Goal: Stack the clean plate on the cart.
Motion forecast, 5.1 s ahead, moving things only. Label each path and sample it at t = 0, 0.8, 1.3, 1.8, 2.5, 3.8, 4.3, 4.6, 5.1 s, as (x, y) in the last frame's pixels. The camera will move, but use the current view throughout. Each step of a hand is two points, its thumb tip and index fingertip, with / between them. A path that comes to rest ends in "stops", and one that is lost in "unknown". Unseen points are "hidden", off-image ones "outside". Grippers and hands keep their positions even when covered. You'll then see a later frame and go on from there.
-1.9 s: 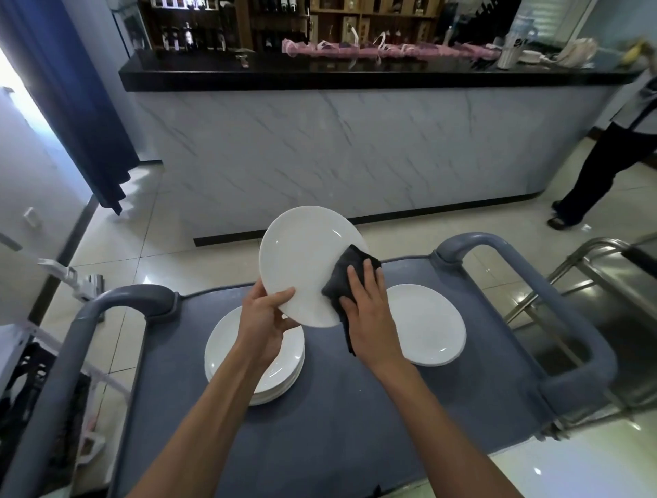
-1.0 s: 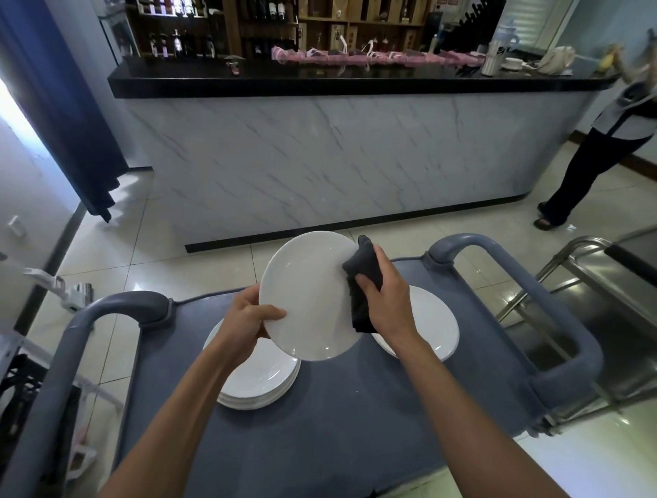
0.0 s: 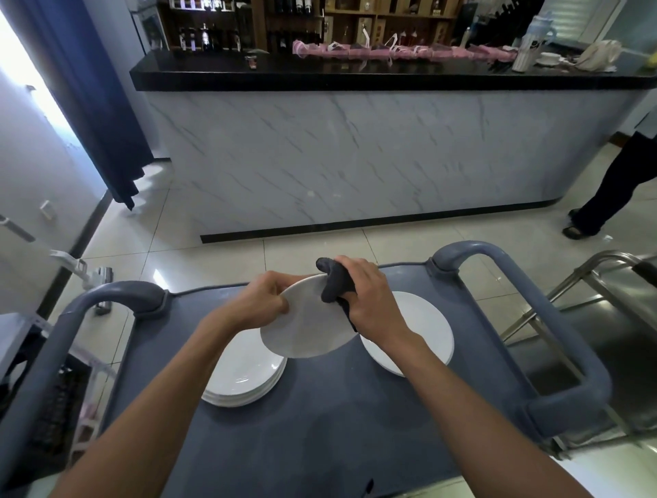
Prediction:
round white plate: (310, 316) (325, 314) (328, 320) (326, 321) (324, 318) (332, 310) (344, 320) (344, 318) (340, 339)
dark gray cloth: (336, 280) (352, 293) (352, 315) (358, 324) (354, 328) (366, 299) (368, 286) (359, 273) (333, 279)
left hand: (282, 309)/(321, 290) (268, 324)/(282, 339) (303, 326)/(310, 327) (302, 335)/(301, 327) (313, 340)/(315, 327) (317, 343)/(317, 324) (323, 357)/(322, 334) (326, 352)/(326, 335) (332, 341)/(331, 326)
right hand: (342, 292)/(336, 259) (364, 304)/(358, 278) (367, 321)/(359, 298) (368, 337)/(359, 311) (359, 334)/(356, 289) (370, 300)/(375, 272) (375, 282)/(373, 257) (365, 275)/(365, 246) (334, 292)/(322, 259)

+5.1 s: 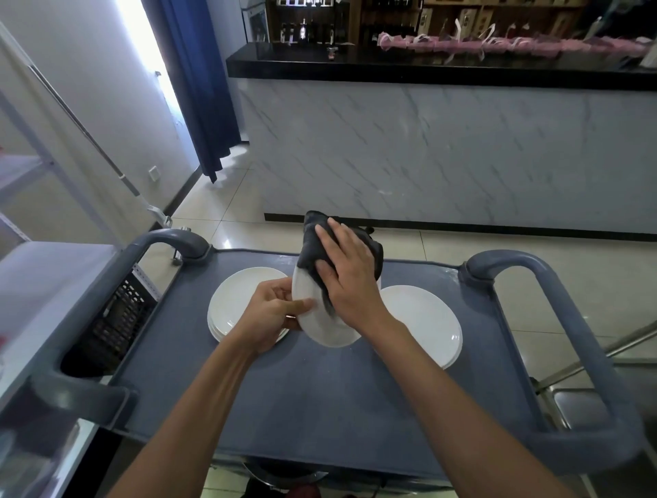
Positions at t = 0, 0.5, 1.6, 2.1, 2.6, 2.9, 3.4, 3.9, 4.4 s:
round white plate: (322, 304) (322, 307) (315, 273) (303, 258) (293, 254) (292, 253) (292, 256) (336, 253) (407, 287)
dark gray cloth: (324, 246) (319, 249) (343, 255) (330, 268) (323, 269) (337, 260) (349, 262) (387, 287) (457, 325)
left hand: (314, 303)/(318, 291) (317, 302)/(322, 290) (292, 293)/(297, 276) (288, 287)/(294, 272) (265, 276)/(271, 264) (260, 272)/(268, 261) (260, 267)/(269, 255) (318, 257)/(325, 253) (371, 302)/(391, 299)
right hand: (321, 258)/(320, 227) (316, 256)/(313, 227) (342, 265)/(352, 236) (315, 291)/(324, 260) (318, 284)/(333, 255) (332, 267)/(349, 241) (345, 264)/(362, 237) (385, 287)/(406, 263) (456, 324)/(481, 299)

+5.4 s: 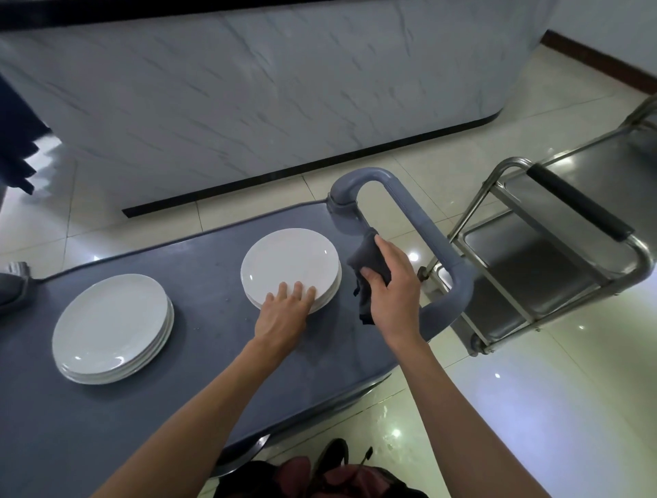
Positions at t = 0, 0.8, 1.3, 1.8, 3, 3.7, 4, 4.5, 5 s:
round white plate: (111, 323) (111, 323) (111, 323) (111, 323) (105, 322) (95, 318) (88, 322) (84, 325) (100, 304)
dark gray cloth: (369, 267) (328, 272) (241, 274) (121, 293) (102, 321) (96, 316) (94, 319) (81, 317) (56, 271)
left hand: (294, 309)/(308, 284) (289, 308)/(281, 318) (199, 301)/(207, 292) (73, 341)/(81, 326) (67, 340)/(56, 339) (54, 338)/(48, 333) (56, 360)/(69, 328) (51, 373)/(66, 328) (54, 352)/(73, 312)
right hand: (367, 268)/(378, 237) (329, 279)/(337, 245) (240, 282)/(248, 246) (124, 301)/(117, 266) (109, 338)/(106, 313) (105, 337)/(99, 309) (100, 342)/(95, 314) (86, 344)/(72, 317) (57, 292)/(43, 260)

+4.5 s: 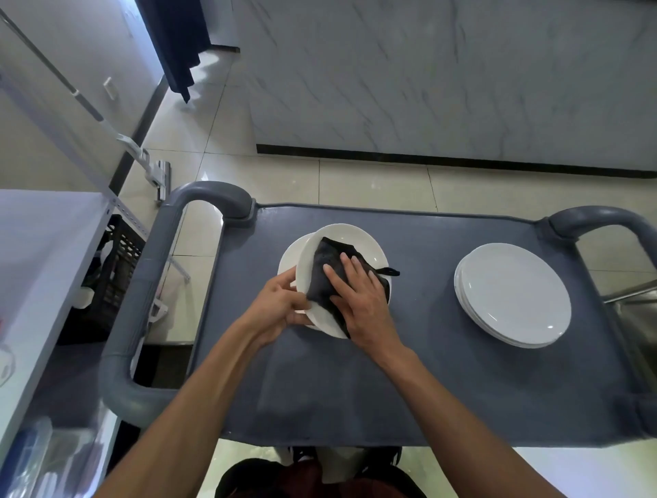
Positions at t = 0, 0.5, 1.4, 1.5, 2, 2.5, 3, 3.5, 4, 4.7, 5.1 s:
round white plate: (343, 277) (387, 270) (373, 225) (375, 219) (367, 213) (372, 213) (382, 233) (400, 254) (405, 251) (398, 250) (376, 231)
dark gray cloth: (337, 267) (367, 225) (412, 230) (405, 234) (378, 243) (417, 233) (436, 219) (434, 199) (380, 210) (379, 198) (415, 193)
left hand: (307, 310)/(324, 272) (338, 300)/(359, 267) (345, 268)/(354, 232) (346, 266)/(355, 228) (335, 267)/(345, 228) (338, 261)/(347, 229) (338, 266)/(359, 237) (358, 278)/(381, 248) (357, 279)/(372, 252) (350, 275)/(372, 244) (343, 272)/(358, 236)
right hand: (335, 294)/(329, 264) (361, 245)/(359, 210) (401, 250)/(407, 217) (393, 254)/(399, 220) (368, 265)/(375, 229) (408, 249)/(434, 216) (438, 231)/(463, 195) (427, 215)/(438, 174) (369, 236)/(366, 194) (370, 220)/(368, 178) (406, 210)/(411, 172)

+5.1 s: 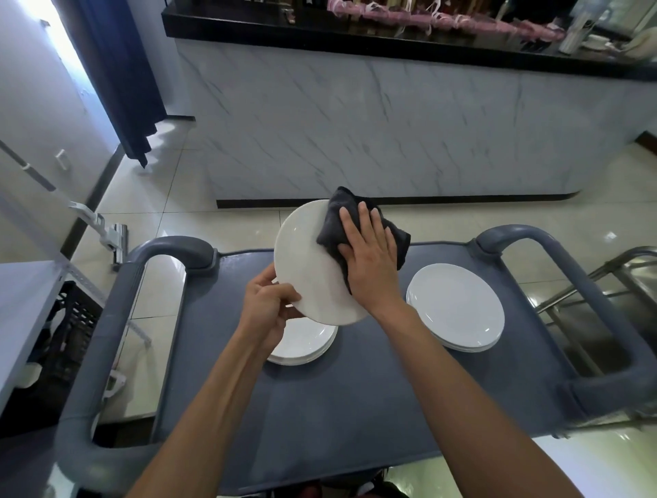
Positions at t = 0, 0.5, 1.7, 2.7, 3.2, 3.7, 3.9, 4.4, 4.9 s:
round white plate: (324, 263) (318, 248) (324, 257) (330, 279) (355, 284) (363, 278) (356, 281) (346, 273) (339, 266)
dark gray cloth: (351, 227) (344, 262) (375, 259) (371, 252) (391, 267) (393, 280) (387, 288) (379, 295) (372, 279)
left hand: (298, 301)/(307, 268) (297, 295)/(302, 259) (290, 295)/(298, 266) (289, 274)/(339, 257) (320, 279)/(353, 267) (339, 259)/(350, 284) (345, 277)/(347, 278) (331, 270)/(336, 270) (325, 267)/(332, 265)
right hand: (345, 242)/(345, 211) (335, 278)/(341, 246) (372, 261)/(398, 235) (374, 262)/(381, 226) (400, 281)/(404, 248) (407, 290)/(409, 264) (402, 297)/(400, 272) (386, 309)/(392, 271) (371, 285)/(384, 258)

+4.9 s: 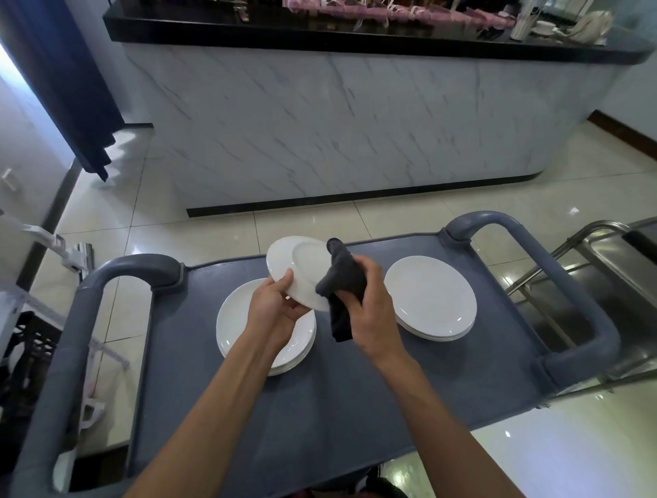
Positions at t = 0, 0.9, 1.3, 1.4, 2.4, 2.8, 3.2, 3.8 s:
round white plate: (307, 271) (315, 251) (326, 262) (328, 265) (325, 314) (319, 278) (304, 265) (303, 260)
dark gray cloth: (341, 281) (348, 273) (369, 257) (371, 252) (322, 252) (340, 245) (325, 262) (322, 284)
left hand: (293, 273)/(301, 270) (295, 270)/(302, 256) (303, 281)/(312, 269) (306, 284)/(317, 273) (319, 306)/(327, 290) (307, 296)/(313, 278) (295, 285)/(299, 268) (286, 278)/(290, 263)
right hand: (340, 288)/(350, 259) (348, 280)/(360, 249) (374, 252)/(386, 228) (376, 248)/(387, 224) (323, 257)/(320, 229) (343, 249)/(348, 223) (323, 276)/(325, 248) (312, 312)/(319, 276)

